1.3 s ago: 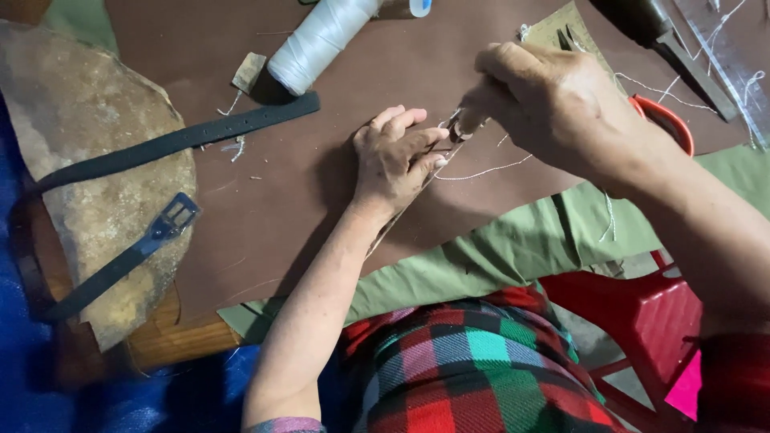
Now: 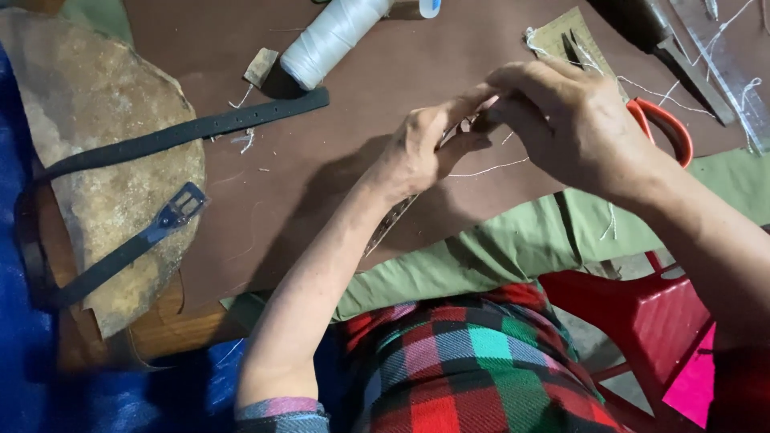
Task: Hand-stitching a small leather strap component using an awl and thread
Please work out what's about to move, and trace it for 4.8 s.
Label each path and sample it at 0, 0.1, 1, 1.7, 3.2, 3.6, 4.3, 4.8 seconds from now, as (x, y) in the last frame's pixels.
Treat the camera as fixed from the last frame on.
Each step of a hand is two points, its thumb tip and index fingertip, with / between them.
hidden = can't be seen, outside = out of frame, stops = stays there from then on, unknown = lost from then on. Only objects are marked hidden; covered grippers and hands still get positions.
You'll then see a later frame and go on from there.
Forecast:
wooden-handled awl: (496, 115) (506, 109) (492, 107) (492, 109) (503, 111) (493, 105) (485, 109) (581, 57)
small brown leather strap with metal buckle and thread: (450, 136) (451, 138) (445, 131) (446, 131) (454, 135) (454, 137) (453, 131) (461, 125)
left hand: (484, 142)/(494, 85) (492, 145)/(500, 95) (489, 136)/(479, 102) (489, 137)/(470, 126) (452, 157)/(467, 124) (451, 162)/(467, 125) (449, 151)/(468, 125) (450, 158)/(464, 121)
right hand: (501, 96)/(493, 81) (497, 125)/(505, 83) (466, 126)/(486, 94) (462, 131)/(491, 91) (474, 139)/(475, 111) (469, 130)/(486, 91) (480, 129)/(464, 90) (623, 26)/(611, 20)

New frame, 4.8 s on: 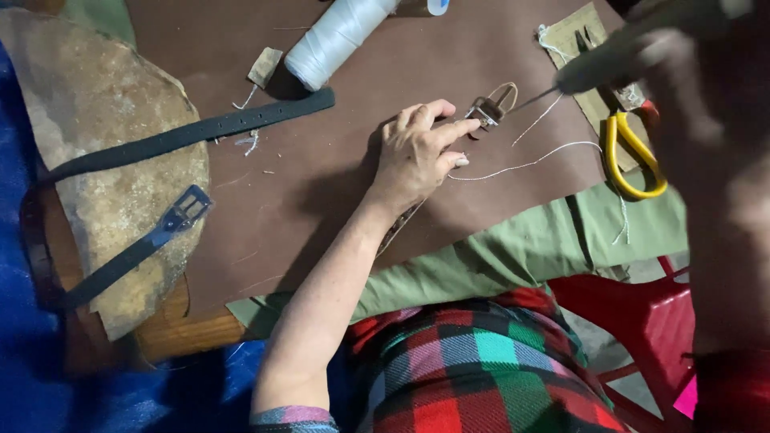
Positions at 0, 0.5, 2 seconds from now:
wooden-handled awl: (608, 63) (546, 92) (524, 94)
right hand: (655, 31)/(641, 24) (531, 91)/(564, 68) (513, 98)/(533, 69)

